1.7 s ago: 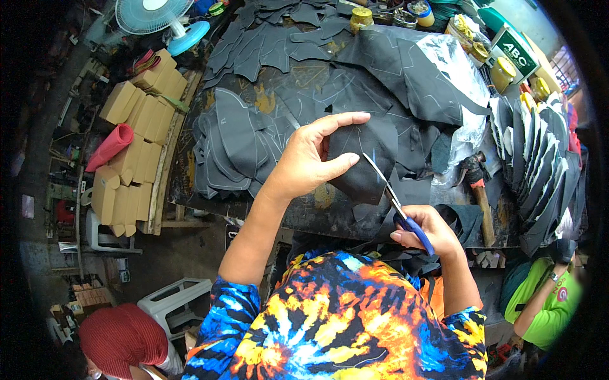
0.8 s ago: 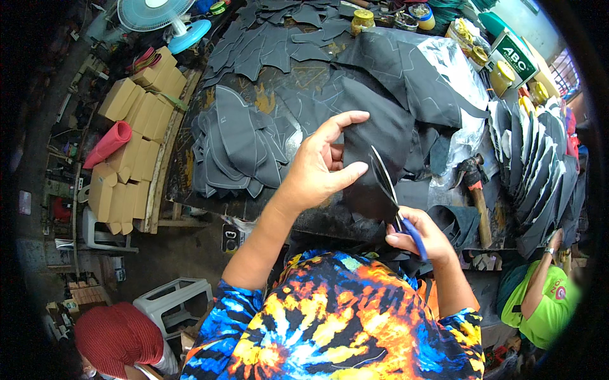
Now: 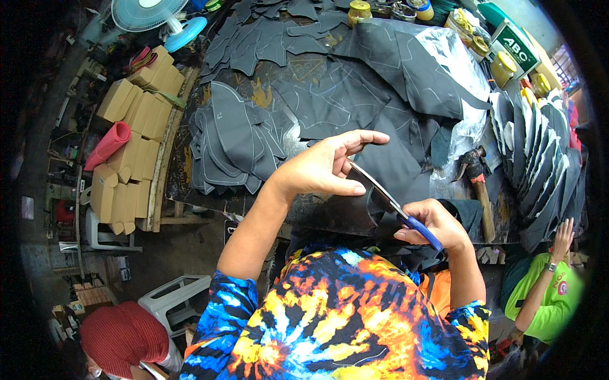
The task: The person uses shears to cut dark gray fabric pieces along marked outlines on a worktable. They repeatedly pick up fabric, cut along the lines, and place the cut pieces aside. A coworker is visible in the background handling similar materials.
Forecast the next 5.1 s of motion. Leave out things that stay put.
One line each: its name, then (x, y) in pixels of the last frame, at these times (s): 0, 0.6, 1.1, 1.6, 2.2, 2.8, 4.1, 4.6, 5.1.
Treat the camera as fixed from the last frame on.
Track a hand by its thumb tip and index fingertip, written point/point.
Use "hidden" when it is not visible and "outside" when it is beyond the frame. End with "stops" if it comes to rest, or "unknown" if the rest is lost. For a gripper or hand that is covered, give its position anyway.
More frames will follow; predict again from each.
blue-handled shears: (396, 207) (403, 195) (384, 205) (396, 194) (382, 196) (387, 192) (391, 196) (397, 196) (399, 164)
small dark gray fabric piece: (366, 185) (326, 149) (338, 154) (341, 141) (347, 143) (356, 145) (358, 153) (369, 168) (381, 184)
left hand: (364, 194)/(383, 140) (318, 178)/(309, 138) (320, 154)/(309, 129) (350, 159)/(334, 122) (359, 162)/(341, 121) (368, 175)/(341, 125) (358, 170)/(353, 124) (373, 186)/(363, 133) (382, 198)/(379, 149)
right hand: (395, 236)/(410, 234) (393, 228)/(400, 227) (375, 235)/(383, 234) (385, 225)/(382, 221) (367, 228)/(375, 221) (369, 219)/(380, 216) (375, 228)/(382, 224) (375, 226)/(370, 202) (378, 217)/(375, 199)

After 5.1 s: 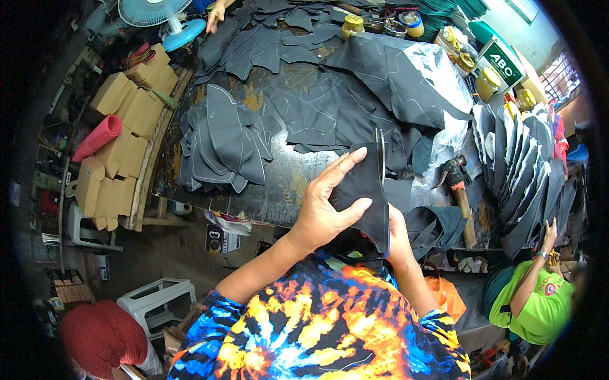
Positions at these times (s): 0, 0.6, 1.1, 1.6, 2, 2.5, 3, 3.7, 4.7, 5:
blue-handled shears: (383, 171) (456, 186) (477, 200) (343, 145) (354, 142) stops
small dark gray fabric piece: (364, 188) (220, 120) stops
bunch of dark fabric scrap strips: (436, 228) (436, 228) (430, 249) hidden hidden hidden hidden hidden hidden hidden
left hand: (365, 202)/(363, 154) (315, 161)/(300, 119) (399, 264)/(426, 247) (320, 130)/(353, 129) (334, 130)/(371, 141) (347, 146)/(368, 154) (349, 149)/(369, 153) (346, 148)/(366, 154) stops
right hand: (360, 222)/(358, 205) (438, 193)/(444, 198) (453, 211)/(455, 213) (332, 161)/(334, 164) (356, 164)/(349, 170) (355, 162)/(348, 170) (361, 161)/(351, 167) (361, 159)/(352, 167) (356, 159)/(348, 169) (355, 159)/(349, 168)

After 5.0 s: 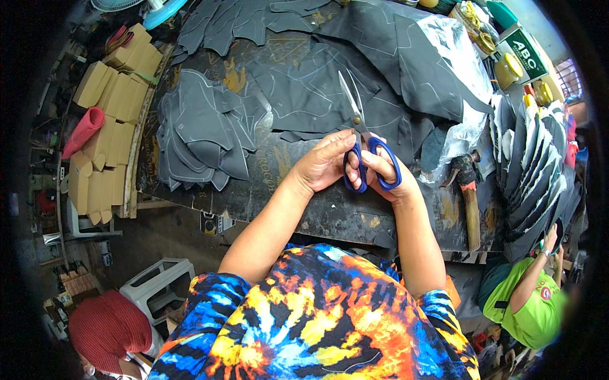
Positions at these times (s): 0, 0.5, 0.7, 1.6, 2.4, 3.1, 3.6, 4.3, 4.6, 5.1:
blue-handled shears: (361, 130) (362, 131) (361, 131) (360, 131) (358, 131) (359, 131) (361, 132) (372, 146) (394, 170) (393, 166)
left hand: (350, 134)/(375, 138) (348, 132)/(372, 139) (347, 133)/(371, 139) (345, 131)/(373, 141) (346, 131)/(372, 140) (348, 130)/(374, 143) (349, 132)/(374, 141) (360, 141)/(379, 143) (374, 161)/(382, 153) (320, 142)/(321, 132)
right hand: (364, 152)/(355, 159) (364, 152)/(355, 161) (362, 152)/(354, 162) (363, 154)/(354, 162) (359, 154)/(351, 163) (362, 154)/(354, 164) (363, 155)/(355, 165) (353, 172)/(353, 176) (368, 186)/(374, 186) (368, 185)/(373, 188)

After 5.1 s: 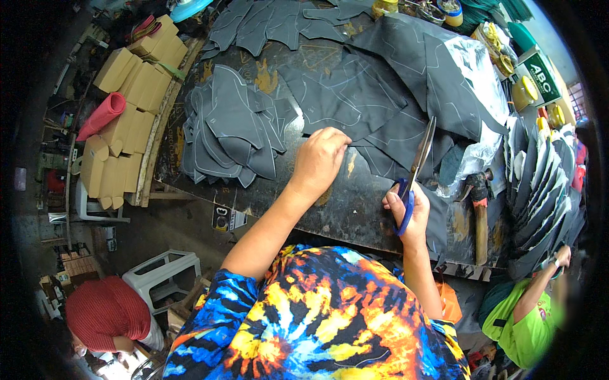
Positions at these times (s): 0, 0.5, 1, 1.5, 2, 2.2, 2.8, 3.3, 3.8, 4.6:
blue-handled shears: (412, 178) (412, 177) (413, 176) (395, 175) (398, 219) (398, 234) (394, 230) (392, 218) (391, 219) (417, 207)
marked dark gray fabric sheet: (338, 103) (339, 101) (339, 96) (337, 98) (353, 135) (363, 144) (364, 160) (359, 171) (362, 174) (333, 150)
left hand: (345, 148)/(347, 139) (338, 143)/(337, 129) (353, 141)/(351, 125) (348, 137)/(349, 133) (336, 144)/(350, 137) (355, 168)/(352, 144) (354, 181)/(348, 155) (359, 192)/(352, 168) (360, 193)/(359, 172) (342, 156)/(334, 136)
right hand: (388, 193)/(392, 197) (387, 191)/(393, 196) (387, 192)/(393, 194) (402, 177)/(387, 197) (382, 247)/(388, 253) (389, 266)/(392, 260) (384, 258)/(397, 261) (381, 249)/(389, 251) (377, 251)/(388, 251) (424, 234)/(436, 217)

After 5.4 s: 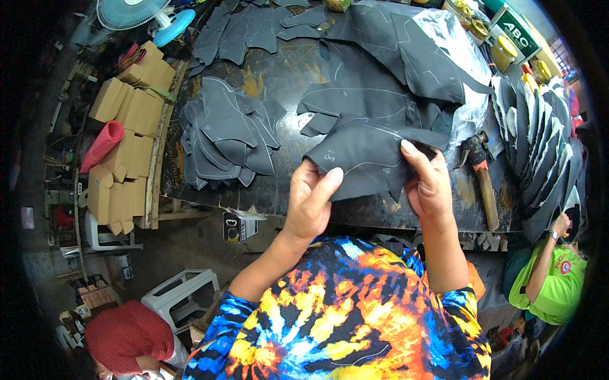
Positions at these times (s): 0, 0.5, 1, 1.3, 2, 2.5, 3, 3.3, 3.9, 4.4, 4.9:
marked dark gray fabric sheet: (369, 157) (364, 155) (384, 163) (376, 164) (368, 163) (368, 156) (358, 170) (360, 165) (361, 162) stops
left hand: (339, 177)/(342, 147) (358, 190)/(348, 145) (367, 177)/(367, 152) (367, 178)/(364, 151) (362, 176)/(360, 157) (296, 168)/(346, 145) (348, 167)/(352, 156) (356, 177)/(355, 154) (350, 176)/(361, 166) (355, 185)/(358, 163) (349, 194)/(345, 162)
right hand: (405, 145)/(396, 132) (411, 157)/(407, 139) (399, 173)/(402, 147) (396, 170)/(399, 146) (400, 165)/(394, 149) (393, 157)/(393, 140) (443, 154)/(391, 153) (386, 166)/(379, 158) (383, 167)/(377, 161) (391, 167)/(387, 165) (395, 165)/(392, 161)

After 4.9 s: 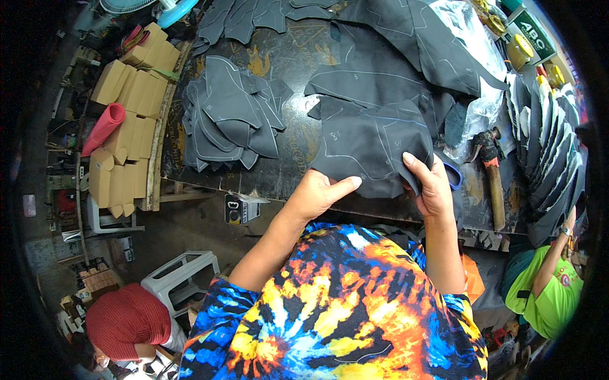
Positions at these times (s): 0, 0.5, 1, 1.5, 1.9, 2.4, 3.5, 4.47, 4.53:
blue-handled shears: (451, 175) (451, 175) (451, 175) (451, 175) (420, 170) (417, 175) (400, 220) (404, 210) (402, 209)
marked dark gray fabric sheet: (371, 147) (375, 147) (370, 146) (353, 134) (354, 134) (351, 128) (353, 140) (345, 141) (344, 141)
left hand: (357, 182)/(354, 148) (337, 171)/(337, 126) (345, 164)/(338, 129) (318, 149)/(291, 108) (318, 150)/(322, 124) (350, 175)/(366, 154) (341, 168)/(358, 161) (353, 177)/(346, 154) (355, 178)/(346, 155)
right hand: (407, 155)/(403, 150) (408, 155)/(406, 150) (408, 161)/(404, 147) (449, 178)/(456, 161) (440, 193)/(448, 171) (442, 208)/(448, 188) (404, 252)/(417, 248) (409, 260)/(409, 250) (409, 256)/(408, 246)

